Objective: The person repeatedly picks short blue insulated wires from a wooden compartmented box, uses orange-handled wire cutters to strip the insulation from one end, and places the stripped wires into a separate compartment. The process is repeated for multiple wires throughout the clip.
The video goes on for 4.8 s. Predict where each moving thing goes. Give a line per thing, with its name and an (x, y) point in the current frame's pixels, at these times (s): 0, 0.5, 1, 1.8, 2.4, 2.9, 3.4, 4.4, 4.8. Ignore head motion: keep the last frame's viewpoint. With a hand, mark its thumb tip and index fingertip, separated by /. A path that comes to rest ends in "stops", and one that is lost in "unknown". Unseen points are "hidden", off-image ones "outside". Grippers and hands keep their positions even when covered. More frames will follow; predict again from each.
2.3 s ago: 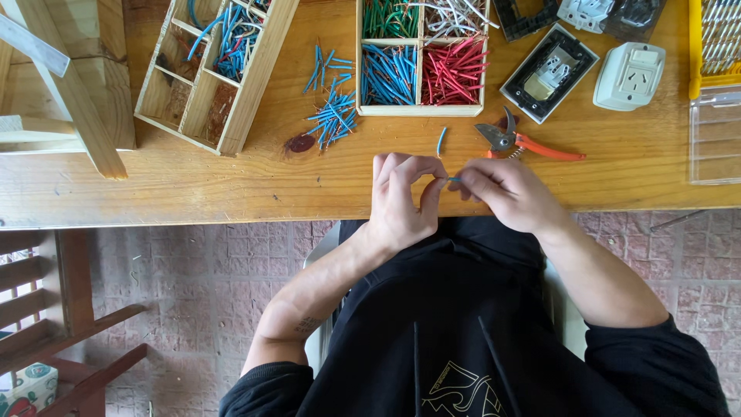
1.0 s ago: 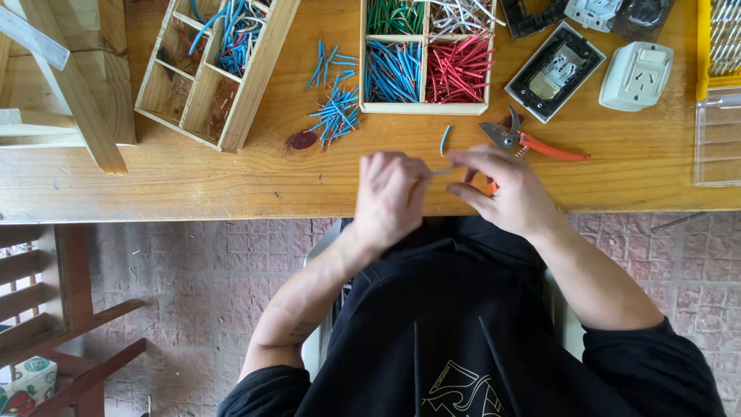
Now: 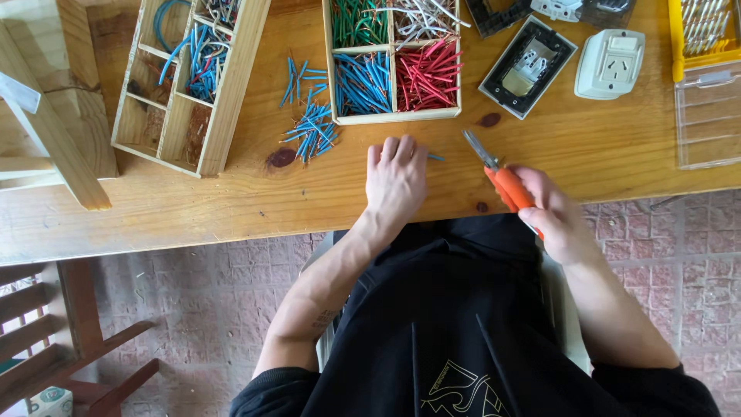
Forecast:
orange-handled cutters: (504, 183) (470, 211) (461, 207) (456, 207) (450, 210) (456, 211) (457, 217) (462, 214) (459, 222)
short blue wire: (432, 156) (430, 145) (438, 163) (439, 165) (434, 167) (437, 167) (436, 173) (436, 165) (431, 176)
left hand: (419, 164)/(418, 159) (423, 154)/(426, 148) (433, 166)/(435, 165) (426, 163)/(432, 168) (426, 169)/(426, 169) (427, 163)/(428, 164) (429, 173)/(424, 175) (424, 167)/(420, 172) (429, 180)/(413, 180)
right hand: (521, 211)/(509, 168) (465, 235)/(454, 216) (455, 229)/(449, 217) (448, 228)/(446, 218) (440, 236)/(440, 217) (449, 233)/(444, 221) (450, 240)/(449, 226) (456, 229)/(456, 234) (456, 239)/(453, 241)

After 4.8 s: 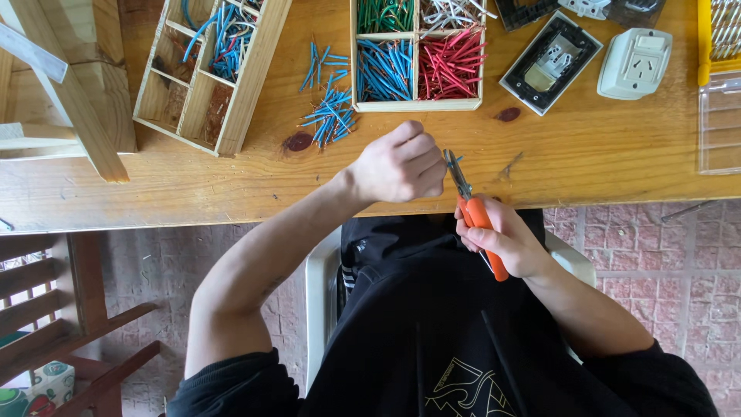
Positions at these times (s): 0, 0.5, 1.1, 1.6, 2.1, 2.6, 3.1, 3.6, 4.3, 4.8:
orange-handled cutters: (474, 212) (473, 211) (479, 211) (477, 215) (497, 169) (504, 151) stops
short blue wire: (450, 161) (456, 159) (459, 159) (462, 167) (439, 152) (448, 172) (452, 197) (449, 195) (441, 193) (342, 123)
left hand: (445, 169)/(429, 169) (445, 165)/(429, 181) (445, 164)/(435, 171) (453, 170)/(441, 188) (429, 159)/(438, 146) (435, 172)/(441, 167) (447, 195)/(441, 201) (443, 195)/(437, 211) (437, 193)/(426, 215) (340, 134)/(337, 124)
right hand: (469, 231)/(465, 233) (462, 231)/(463, 225) (469, 231)/(472, 230) (467, 241)/(468, 224) (474, 197)/(515, 149) (474, 175)/(457, 164) (459, 188)/(457, 203) (458, 190)/(450, 196) (470, 188)/(465, 184) (465, 179)/(464, 174)

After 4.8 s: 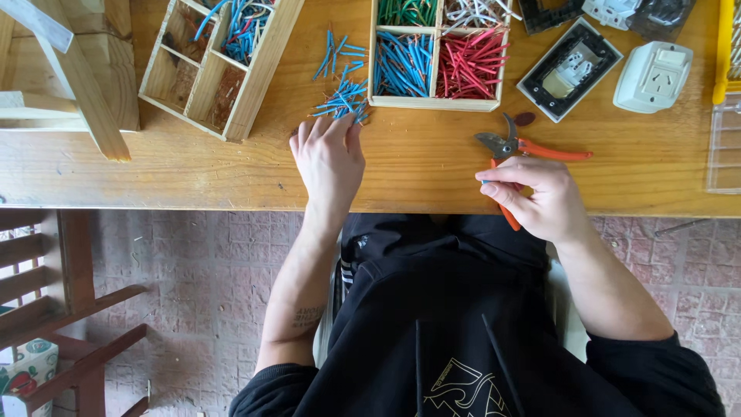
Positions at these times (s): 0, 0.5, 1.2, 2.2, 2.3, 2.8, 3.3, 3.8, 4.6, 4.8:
orange-handled cutters: (518, 155) (518, 155) (518, 155) (518, 155) (518, 155) (510, 200) (480, 216) (485, 213) (489, 216) (489, 220)
short blue wire: hidden hidden hidden (422, 88) (426, 101) (454, 149) (466, 165) (473, 168) (475, 170) (472, 175)
left hand: (355, 128)/(352, 118) (423, 195)/(430, 195) (324, 54)/(325, 52) (416, 94)/(423, 83) (423, 105)/(432, 98) (455, 152)/(456, 129) (464, 169)/(458, 152) (465, 167)/(463, 166) (467, 171)/(459, 168) (464, 174)/(456, 174)
right hand: (481, 182)/(479, 177) (432, 200)/(443, 209) (497, 176)/(490, 180) (521, 174)/(530, 162) (499, 187)/(552, 140) (499, 231)/(516, 182) (470, 239)/(474, 200) (473, 235)/(477, 205) (484, 239)/(486, 211) (485, 242)/(484, 217)

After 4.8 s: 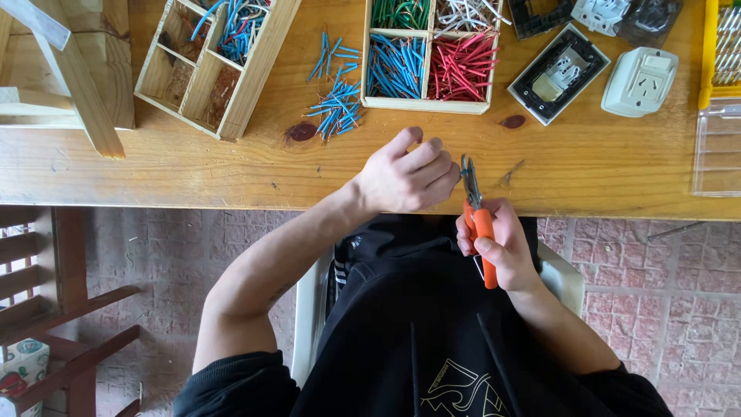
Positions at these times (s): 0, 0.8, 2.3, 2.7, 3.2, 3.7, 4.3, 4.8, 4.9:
orange-handled cutters: (479, 219) (478, 220) (479, 217) (494, 202) (517, 154) stops
short blue wire: (462, 173) (464, 171) (468, 166) (459, 145) (459, 162) (430, 156) (430, 173) hidden hidden
left hand: (454, 172)/(446, 171) (454, 171)/(453, 165) (464, 162)/(455, 183) (447, 152)/(457, 164) (446, 157)/(452, 159) (426, 156)/(425, 156) (427, 177)/(431, 174) (313, 76)/(305, 75) (329, 82)/(313, 68)
right hand: (476, 240)/(476, 216) (474, 244)/(478, 213) (471, 243)/(479, 215) (474, 226)/(506, 188) (479, 173)/(468, 162) (482, 162)/(482, 157) (430, 172)/(435, 164) (442, 171)/(450, 161) (444, 170)/(452, 159)

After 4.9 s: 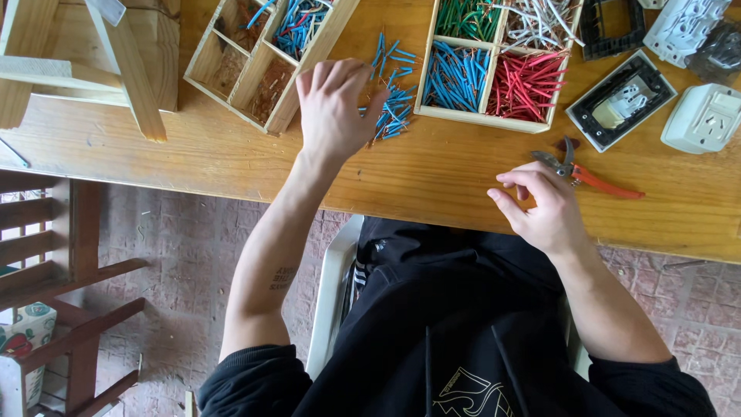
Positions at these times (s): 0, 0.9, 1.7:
left hand: (386, 89)/(371, 74) (415, 88)/(423, 85) (441, 69)/(461, 57)
right hand: (491, 190)/(502, 180) (545, 195)/(547, 191) (547, 193)/(568, 181)

